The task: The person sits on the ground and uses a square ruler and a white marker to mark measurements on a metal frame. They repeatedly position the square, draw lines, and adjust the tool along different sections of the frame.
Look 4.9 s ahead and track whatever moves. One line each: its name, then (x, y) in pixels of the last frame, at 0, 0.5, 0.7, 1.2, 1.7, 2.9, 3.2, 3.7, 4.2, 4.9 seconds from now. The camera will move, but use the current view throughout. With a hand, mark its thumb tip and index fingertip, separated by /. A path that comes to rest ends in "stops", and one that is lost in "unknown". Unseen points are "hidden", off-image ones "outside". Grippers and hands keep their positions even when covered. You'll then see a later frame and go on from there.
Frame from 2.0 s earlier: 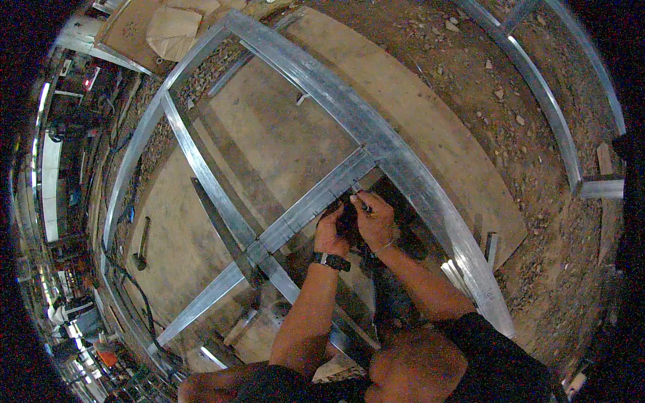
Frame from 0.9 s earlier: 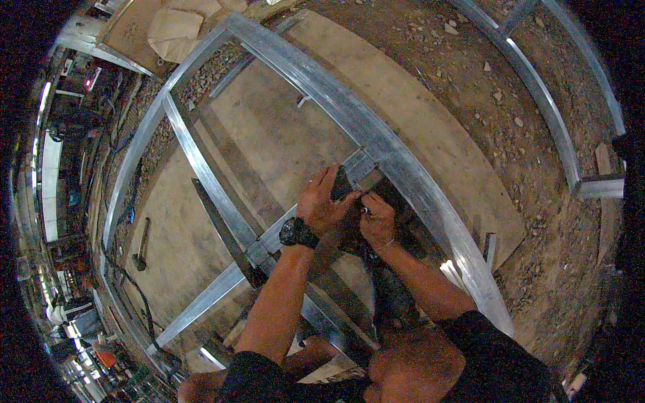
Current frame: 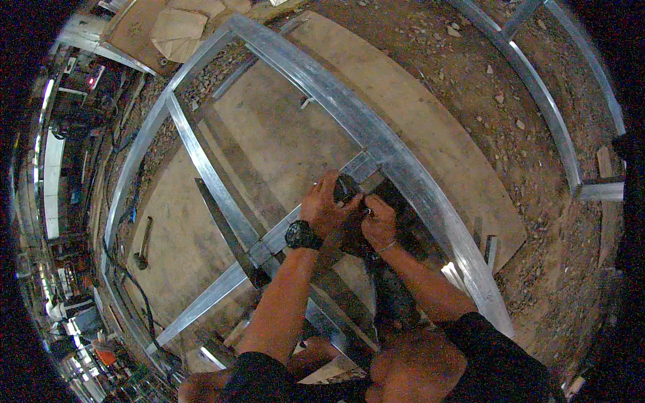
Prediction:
white marker: (367, 211) (418, 198) (383, 177) (370, 176) (371, 174) (371, 176) (369, 176) (392, 178) (376, 192) (383, 198)
small black tape measure: (346, 188) (342, 188) (341, 190) (340, 189) (323, 200) (324, 199) (323, 199) (327, 200) (330, 200) (335, 205)
left hand: (358, 198)/(337, 172) (357, 201)/(335, 175) (350, 203)/(334, 176) (358, 200)/(334, 176) (344, 212)/(310, 178) (345, 211)/(316, 184) (345, 210)/(316, 185) (344, 209)/(317, 186) (342, 212)/(319, 185) (337, 223)/(322, 190)
right hand: (365, 215)/(362, 199) (418, 188)/(398, 187) (378, 189)/(367, 168) (373, 184)/(352, 170) (370, 188)/(353, 170) (369, 192)/(354, 170) (369, 193)/(353, 170) (374, 192)/(368, 169) (359, 201)/(365, 194) (365, 203)/(371, 199)

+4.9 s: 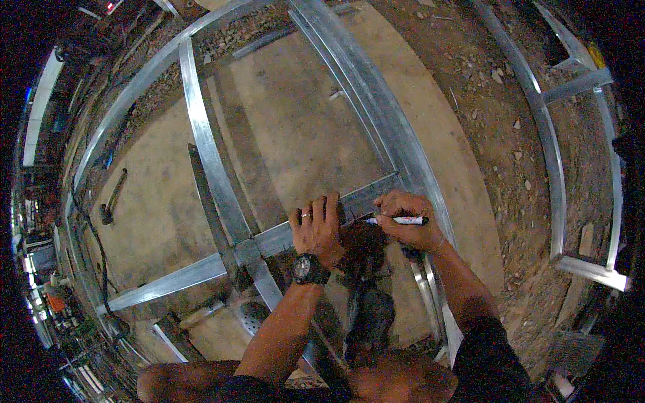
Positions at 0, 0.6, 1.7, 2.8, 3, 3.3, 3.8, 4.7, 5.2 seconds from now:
white marker: (399, 220) (396, 222) (393, 222) (391, 219) (391, 218) (400, 213) (398, 213) (383, 218) (425, 228)
small black tape measure: (340, 212) (339, 212) (337, 213) (336, 212) (336, 212) (334, 211) (334, 210) (320, 215) (310, 219)
left hand: (336, 230)/(330, 193) (340, 229)/(331, 194) (337, 232)/(330, 193) (335, 225)/(329, 192) (336, 225)/(329, 191) (335, 230)/(327, 191) (332, 230)/(326, 191) (343, 215)/(325, 186) (325, 215)/(300, 184)
right hand: (379, 220)/(387, 217) (377, 222)/(384, 219) (375, 223)/(380, 217) (373, 220)/(380, 215) (372, 219)/(380, 214) (379, 213)/(387, 212) (379, 211)/(386, 210) (380, 219)/(371, 210) (413, 218)/(416, 208)

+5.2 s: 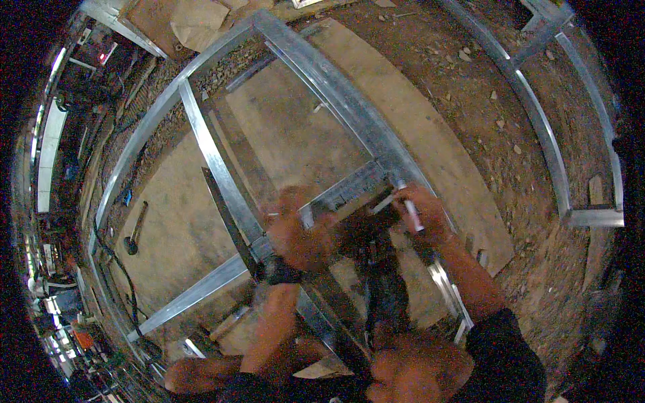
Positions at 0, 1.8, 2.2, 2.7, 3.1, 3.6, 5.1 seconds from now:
white marker: (412, 214) (383, 258) (374, 252) (351, 251) (313, 242) (312, 237) (313, 235)
small black tape measure: (306, 217) (306, 241) (308, 238) (303, 237) (301, 239) (308, 245) (309, 242)
left hand: (319, 212)/(294, 188) (300, 238)/(302, 235) (299, 236)/(301, 232) (291, 236)/(293, 228) (297, 231)/(297, 228) (294, 239)/(300, 234) (299, 241)/(303, 231)
right hand: (401, 206)/(399, 195) (372, 251)/(371, 245) (365, 249)/(364, 240) (340, 248)/(343, 237) (316, 237)/(297, 228) stops

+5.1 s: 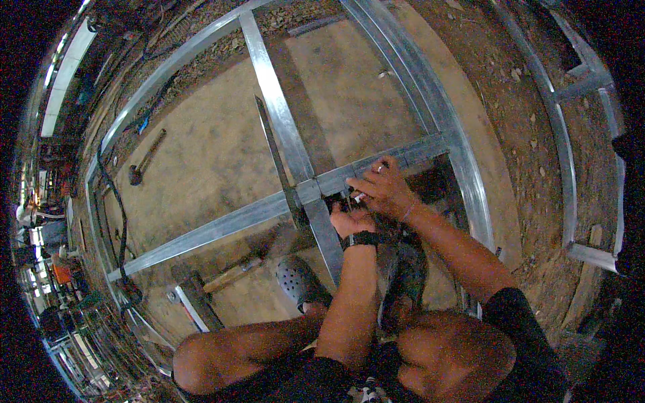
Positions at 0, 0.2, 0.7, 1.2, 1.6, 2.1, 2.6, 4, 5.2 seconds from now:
small black tape measure: (347, 204) (348, 203) (355, 208) (352, 210) (355, 210) (357, 209) (358, 207) (354, 211) (356, 212)
right hand: (360, 198)/(350, 183) (359, 198)/(350, 183) (363, 194)/(350, 182) (362, 197)/(350, 184) (363, 197)/(349, 184) (363, 195)/(351, 184) (370, 199)/(363, 183) (353, 200)/(353, 191) (359, 202)/(357, 195)

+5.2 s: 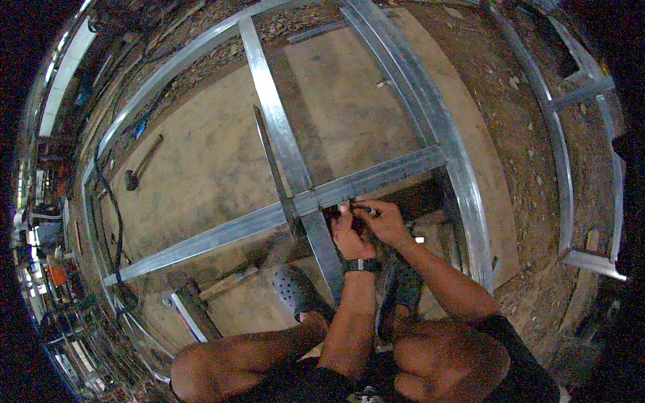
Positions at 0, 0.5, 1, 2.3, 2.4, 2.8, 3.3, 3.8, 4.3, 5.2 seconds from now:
white marker: (367, 210) (378, 205) (405, 198) (374, 200) (374, 200) (374, 196) (370, 198) (370, 199) (369, 199) (388, 226)
left hand: (341, 206)/(346, 203) (338, 208)/(347, 205) (337, 207)/(341, 205) (340, 211)/(349, 212) (340, 210)/(348, 211) (341, 207)/(348, 205) (348, 207)/(350, 208) (343, 207)/(350, 207) (343, 206)/(352, 207) (370, 229)/(349, 215)
right hand: (358, 212)/(356, 204) (367, 205)/(367, 201) (392, 190)/(390, 196) (355, 207)/(363, 200) (355, 206)/(363, 200) (356, 204)/(364, 199) (351, 206)/(360, 201) (351, 205)/(359, 200) (352, 204)/(359, 199) (370, 228)/(371, 213)

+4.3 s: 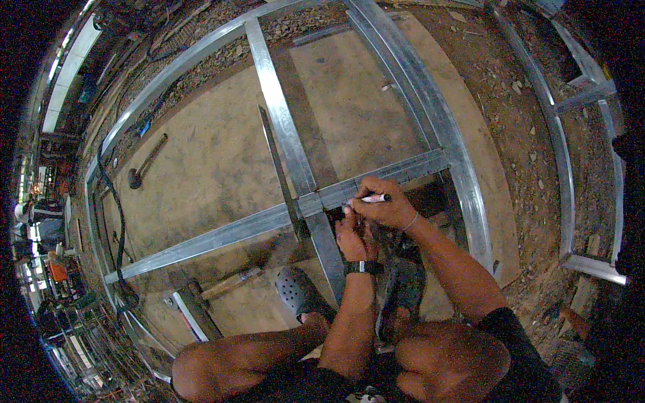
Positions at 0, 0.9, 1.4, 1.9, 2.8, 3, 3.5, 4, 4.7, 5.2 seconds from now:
white marker: (372, 199) (391, 227) (396, 239) (375, 236) (391, 242) (384, 230) (399, 255) (442, 214) (412, 204) (420, 199)
steel square ruler with black handle: (279, 173) (279, 173) (279, 173) (286, 186) (319, 217) (287, 214) (332, 227) (318, 204) (318, 162) (324, 156)
left hand: (346, 207)/(355, 208) (372, 231)/(352, 216) (313, 226)/(299, 216) (312, 233)/(287, 222) (297, 253)/(292, 233) (248, 229)/(244, 209) (309, 203)/(297, 185) (336, 252)/(325, 249) (348, 223)/(322, 183) (358, 224)/(333, 183)
right hand: (355, 205)/(362, 200) (373, 229)/(374, 214) (386, 243)/(386, 230) (377, 245)/(368, 229) (370, 249)/(378, 229) (361, 251)/(371, 221) (385, 271)/(391, 248) (417, 217)/(433, 198) (389, 195)/(406, 191) (400, 190)/(406, 189)

